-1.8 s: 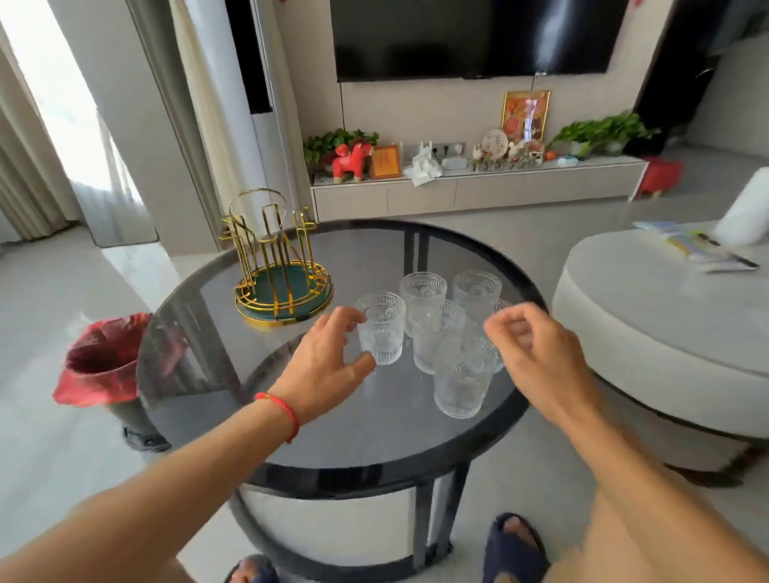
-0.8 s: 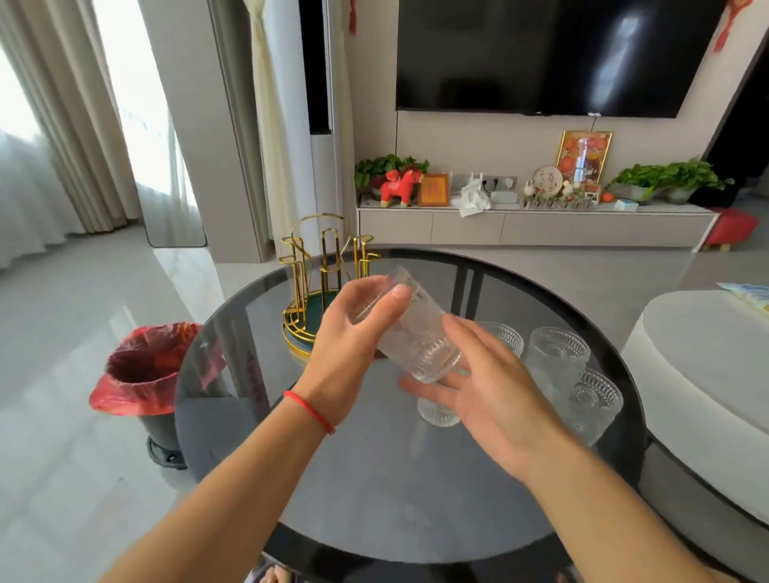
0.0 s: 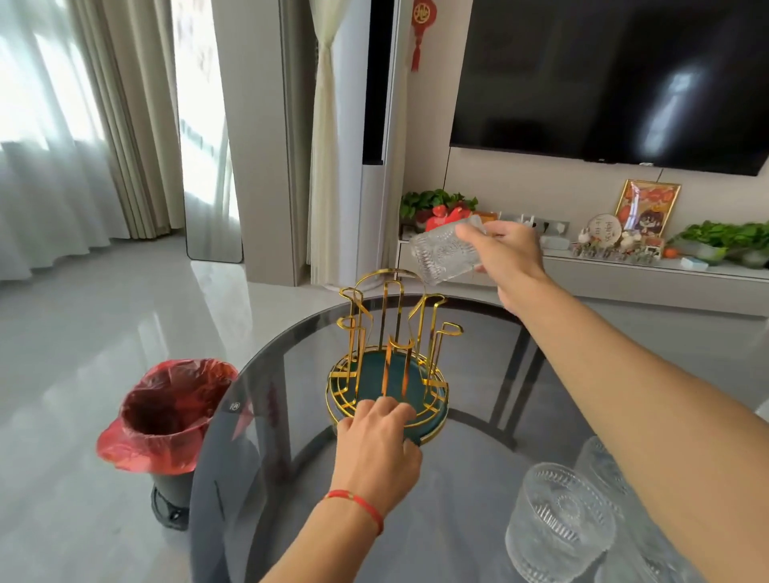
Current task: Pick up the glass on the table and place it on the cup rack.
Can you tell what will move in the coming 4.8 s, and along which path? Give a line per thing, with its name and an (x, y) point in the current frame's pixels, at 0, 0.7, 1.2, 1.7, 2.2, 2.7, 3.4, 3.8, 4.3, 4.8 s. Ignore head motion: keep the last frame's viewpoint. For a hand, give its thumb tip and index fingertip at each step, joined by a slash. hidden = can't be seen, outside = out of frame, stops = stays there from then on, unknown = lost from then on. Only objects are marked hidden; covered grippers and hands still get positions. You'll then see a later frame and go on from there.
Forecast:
clear patterned glass: (447, 251) (396, 308) stops
clear patterned glass: (559, 523) (559, 523) (559, 523) (559, 523) (545, 521) (486, 442) (435, 230) (359, 241) (352, 295) (347, 318)
left hand: (412, 433)/(417, 407) (405, 424)/(403, 407) (399, 418)/(401, 408) (435, 457)/(425, 418) (590, 563)/(540, 460) (485, 446)/(446, 410) (403, 440)/(410, 413) (397, 446)/(402, 405) stops
right hand: (455, 227)/(463, 233) (393, 303)/(389, 274) (405, 290)/(387, 273) (554, 366)/(521, 352) (614, 490)/(576, 464) (521, 452)/(519, 410) (442, 218)/(476, 193) (351, 230)/(379, 195) (338, 284)/(350, 249) (344, 307)/(340, 276)

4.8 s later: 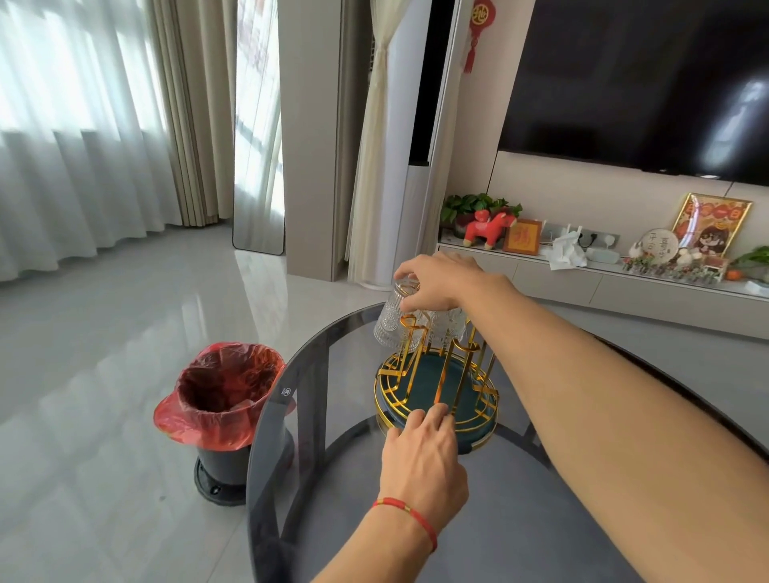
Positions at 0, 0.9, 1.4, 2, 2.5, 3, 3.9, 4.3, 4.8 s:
clear patterned glass: (691, 531) (691, 531) (696, 527) (581, 468) (575, 423) (544, 291) (485, 331) (489, 332) (499, 331)
left hand: (448, 450)/(449, 404) (604, 541)/(577, 456) (675, 539)/(728, 468) (596, 467)/(543, 405) (503, 417)/(494, 405) (456, 442)/(467, 425) (460, 444)/(460, 424) (459, 448)/(461, 426) outside/(626, 499)
right hand: (400, 304)/(395, 273) (736, 489)/(707, 472) outside/(758, 494) (703, 515)/(674, 482) (624, 410)/(611, 388) (562, 255)/(576, 247) (472, 321)/(491, 287) (489, 324)/(501, 294) outside/(759, 470)

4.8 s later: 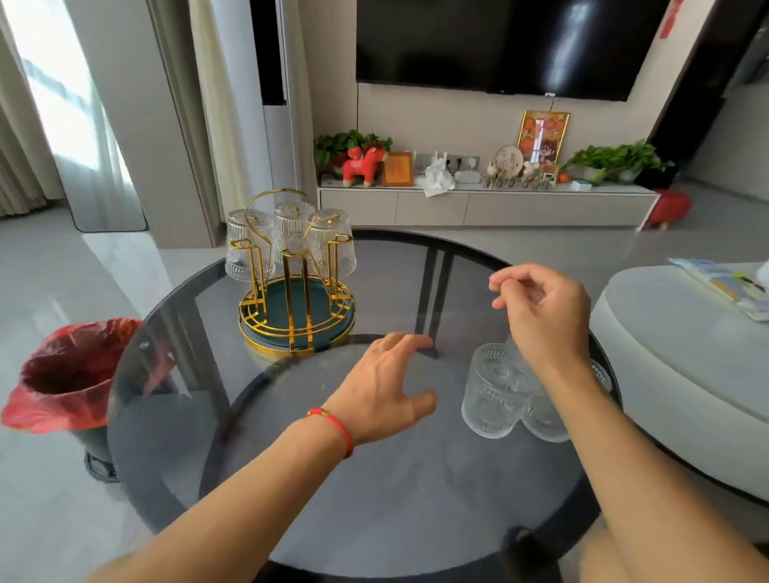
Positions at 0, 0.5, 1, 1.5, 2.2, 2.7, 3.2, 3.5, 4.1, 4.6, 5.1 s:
clear patterned glass: (496, 391) (479, 386) (378, 330) (386, 310) (276, 220) (273, 271) (259, 273) stops
clear patterned glass: (559, 406) (559, 406) (559, 406) (559, 406) (559, 406) (559, 406) (559, 406) (559, 406) (559, 406) (563, 399) (411, 332)
left hand: (436, 392)/(430, 337) (513, 400)/(473, 352) (386, 316)/(349, 313) (301, 354)/(308, 338) (321, 363)/(329, 335) (306, 356)/(313, 345) (311, 365)/(312, 346) (313, 363)/(309, 346) (576, 430)/(543, 349) (598, 394)/(538, 327) (396, 310)/(387, 312)
right hand: (512, 286)/(490, 285) (516, 313)/(496, 312) (411, 326)/(387, 335) (407, 294)/(390, 302) (249, 198)/(280, 151) (247, 257)/(267, 212) (265, 246)/(278, 216) (362, 301)/(359, 276) (564, 320)/(555, 308) (624, 321)/(616, 314) (445, 322)/(434, 319)

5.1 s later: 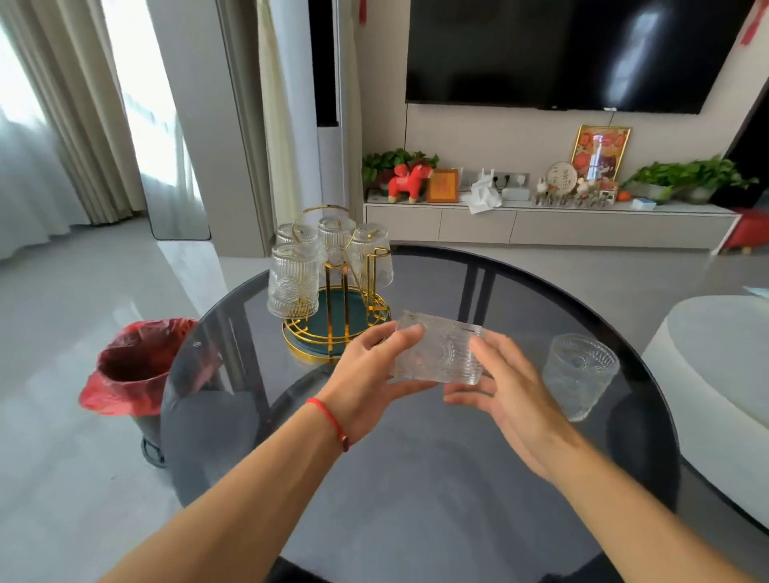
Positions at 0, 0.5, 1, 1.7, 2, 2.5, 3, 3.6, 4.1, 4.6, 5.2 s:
clear patterned glass: (439, 349) (409, 242) (368, 262) (376, 282) (376, 282) (376, 282) (376, 282) (376, 282) (376, 282) (376, 282) hidden
clear patterned glass: (577, 376) (577, 376) (577, 376) (577, 376) (577, 376) (577, 376) (548, 362) (441, 324) (344, 251) (335, 250) (336, 293)
left hand: (424, 326)/(416, 327) (362, 366)/(356, 337) (356, 365)/(353, 343) (368, 367)/(365, 343) (409, 382)/(413, 355) (590, 411)/(547, 340) (574, 361)/(517, 331) (362, 360)/(369, 353) (357, 377)/(359, 365) (356, 386)/(358, 370) (355, 389)/(356, 369)
right hand: (474, 341)/(463, 337) (422, 211)/(440, 210) (351, 237)/(369, 218) (387, 289)/(407, 242) (484, 340)/(467, 321) (663, 353)/(642, 335) (590, 356)/(566, 361) (465, 319)/(465, 289) (329, 214)/(346, 187) (316, 226)/(336, 197) (319, 265)/(328, 253)

